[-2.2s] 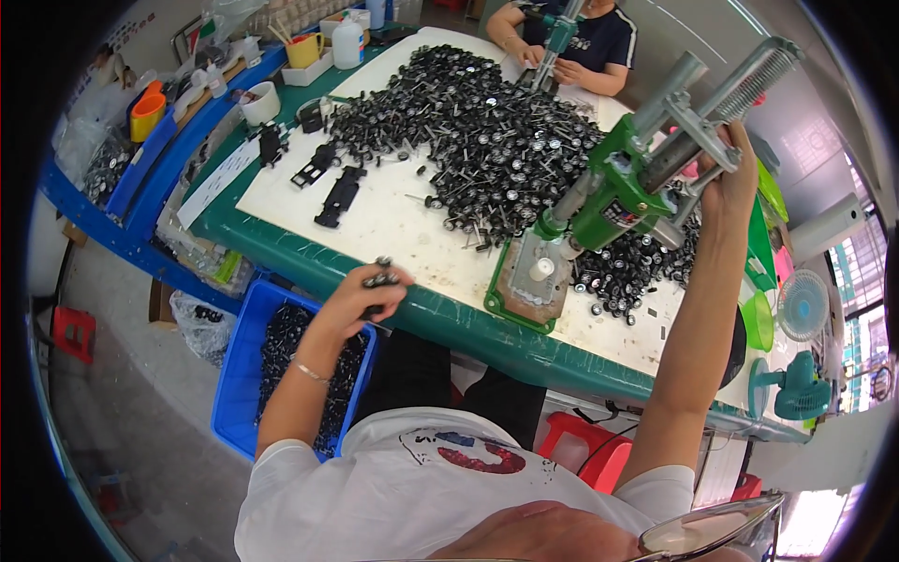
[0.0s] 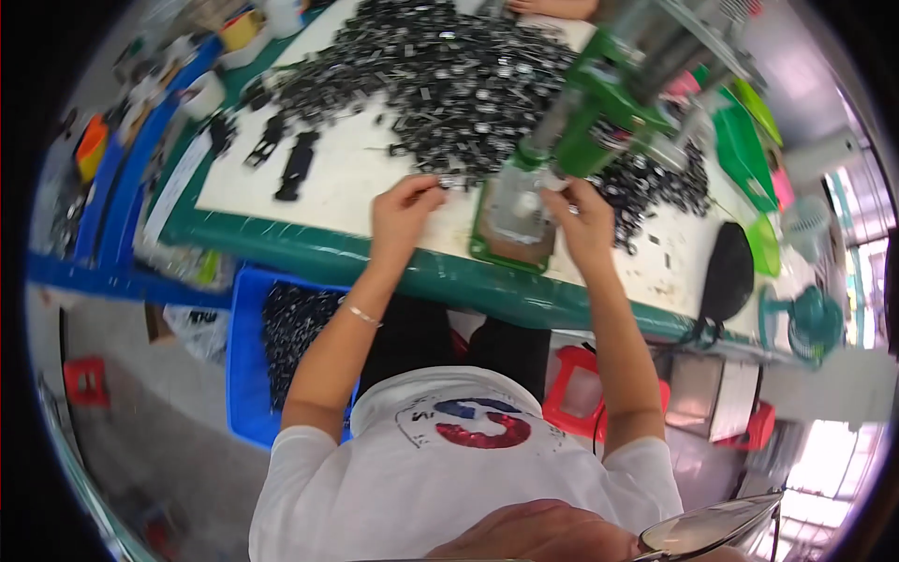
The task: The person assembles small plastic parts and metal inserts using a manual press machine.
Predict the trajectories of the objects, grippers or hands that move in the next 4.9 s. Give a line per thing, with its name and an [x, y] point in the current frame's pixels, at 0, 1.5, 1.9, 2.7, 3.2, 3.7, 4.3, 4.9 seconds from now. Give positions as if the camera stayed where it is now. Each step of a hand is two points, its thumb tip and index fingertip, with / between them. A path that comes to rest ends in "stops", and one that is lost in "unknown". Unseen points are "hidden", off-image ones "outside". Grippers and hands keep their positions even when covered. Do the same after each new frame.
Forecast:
metal press lever with red knob: [702, 98] [730, 114] [759, 153] [781, 201] [748, 116] [722, 130] stops
bunch of black wheel axles: [438, 187] [550, 198] [548, 202] [547, 201] [545, 172] [472, 188] [470, 189] [503, 199]
small black toy wheel: hidden hidden hidden hidden hidden hidden [611, 234] [554, 208]
left hand: [448, 192]/[448, 180] [560, 198]/[563, 191] [556, 201]/[558, 194] [551, 203]/[552, 195] [545, 186]/[547, 167] [470, 191]/[471, 185] [491, 197]/[488, 188] [521, 210]/[519, 199]
right hand: [557, 197]/[557, 182] [791, 29]/[777, 36] unknown

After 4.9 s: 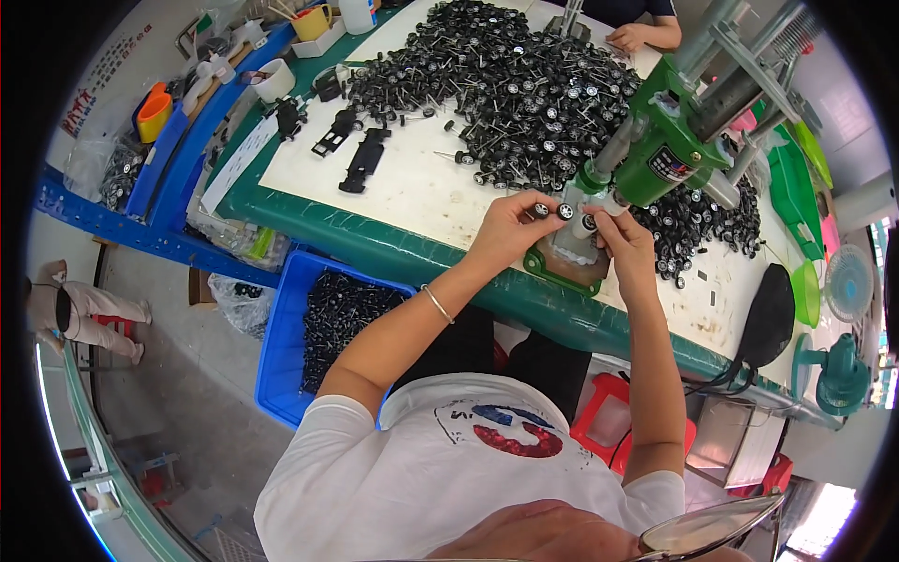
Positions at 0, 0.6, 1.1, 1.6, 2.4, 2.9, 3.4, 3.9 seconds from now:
metal press lever with red knob: [751, 146] [751, 146] [749, 147] [815, 221] [758, 119] [745, 133] stops
bunch of black wheel axles: [541, 211] [574, 199] [567, 196] [564, 198] [513, 176] [483, 175] [493, 187] [518, 195]
small black toy wheel: hidden hidden hidden hidden hidden [624, 231] [629, 227] [588, 213]
left hand: [558, 222]/[557, 211] [598, 213]/[599, 202] [592, 208]/[592, 201] [590, 212]/[589, 204] [526, 173]/[528, 163] [510, 184]/[504, 175] [530, 201]/[532, 189] [553, 210]/[551, 206]
right hand: [599, 215]/[587, 209] [763, 148]/[746, 135] [791, 34]/[774, 37] [878, 192]/[854, 162] [786, 70]/[769, 54] [631, 241]/[637, 230] [627, 235]/[637, 223] [592, 208]/[588, 209]

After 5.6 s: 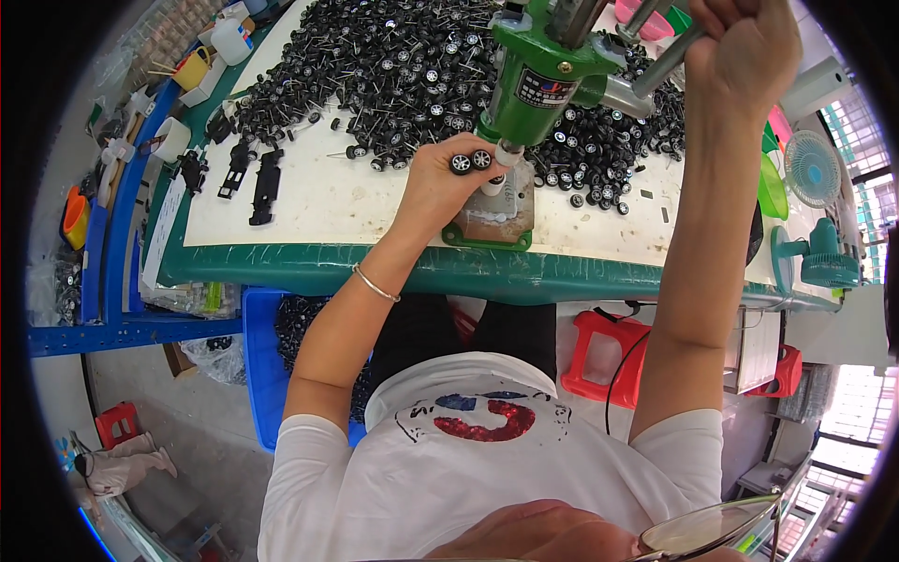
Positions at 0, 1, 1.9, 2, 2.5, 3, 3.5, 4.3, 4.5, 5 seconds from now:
metal press lever with red knob: [681, 48] [654, 20] [651, 46] [651, 46] [651, 46] [651, 46] [651, 6] [683, 63] [707, 93] [653, 14]
bunch of black wheel axles: [471, 163] [396, 157] [395, 157] [393, 160] [419, 176] [451, 169] [474, 157] [476, 165] [476, 165] [450, 158]
small black toy wheel: hidden hidden [578, 196] [576, 196] [489, 167] [496, 178] [496, 178] hidden hidden hidden
left hand: [503, 171]/[501, 158] [429, 152]/[424, 151] [427, 154]/[423, 149] [428, 155]/[424, 150] [453, 175]/[448, 167] [486, 171]/[482, 161] [512, 167]/[509, 150] [504, 172]/[501, 156] [502, 174]/[498, 157] [477, 156]/[474, 145]

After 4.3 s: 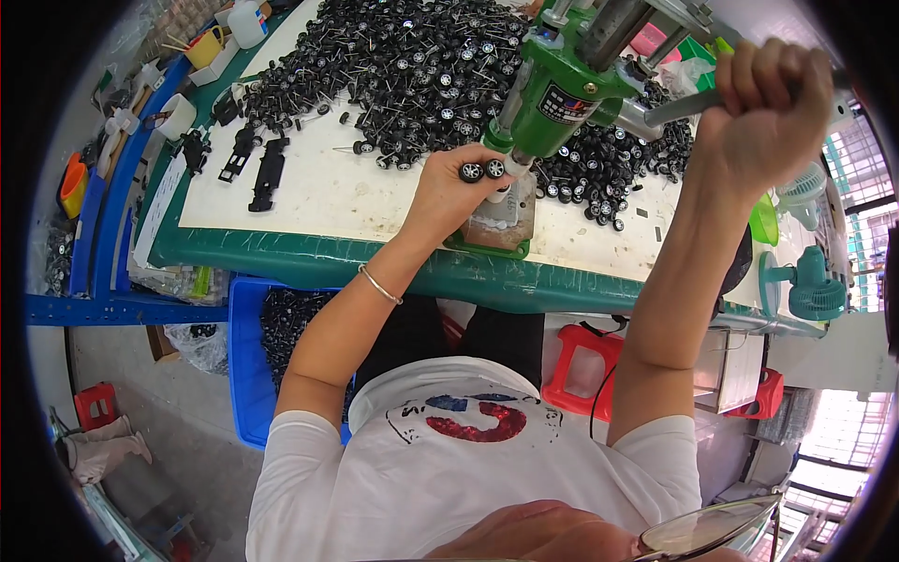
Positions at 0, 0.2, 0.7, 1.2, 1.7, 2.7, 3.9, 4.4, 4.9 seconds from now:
metal press lever with red knob: [709, 100] [726, 127] [673, 44] [670, 73] [670, 73] [670, 73] [689, 71] [730, 130] [727, 88]
bunch of black wheel axles: [483, 171] [483, 171] [458, 162] [436, 179] [410, 163] [441, 167] [478, 160] [475, 164] [491, 160]
small black toy wheel: hidden hidden hidden hidden [562, 194] [499, 181] [502, 188] hidden hidden
left hand: [510, 181]/[509, 164] [508, 183]/[505, 165] [486, 162]/[483, 151] [438, 185]/[442, 167] [436, 167]/[430, 152] [477, 175]/[472, 172] [510, 177]/[507, 165] [508, 180]/[502, 169] [519, 176]/[516, 157]
right hand: [814, 51]/[786, 79] [836, 140]/[788, 134] outside [672, 90]/[658, 83] [563, 201]/[567, 189] [503, 171]/[503, 161] unknown

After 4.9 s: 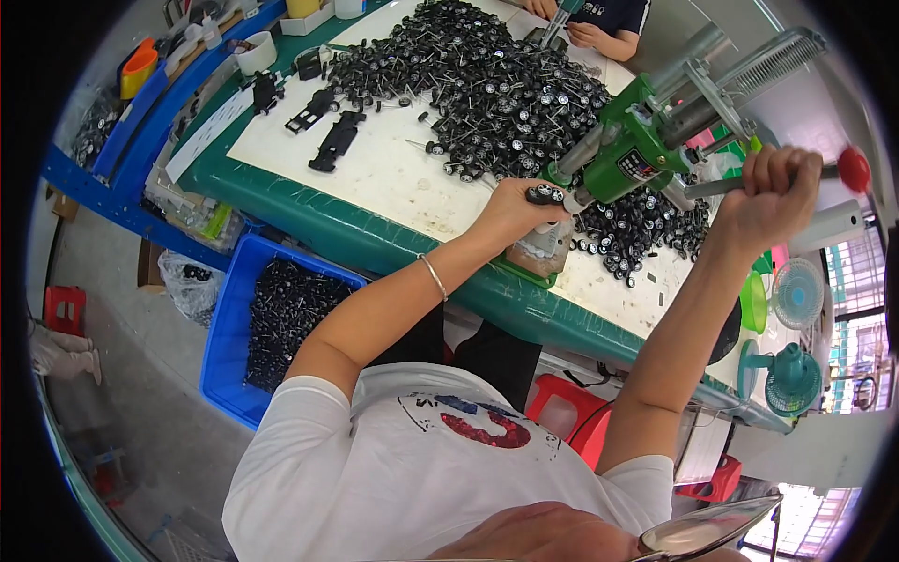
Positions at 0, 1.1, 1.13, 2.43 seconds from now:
metal press lever with red knob: [751, 181] [713, 134] stops
left hand: [566, 216]/[566, 199] [354, 345]/[350, 346] [353, 353]/[348, 354] [268, 442]/[269, 440]
right hand: [817, 151]/[789, 172] [587, 264]/[584, 262] stops

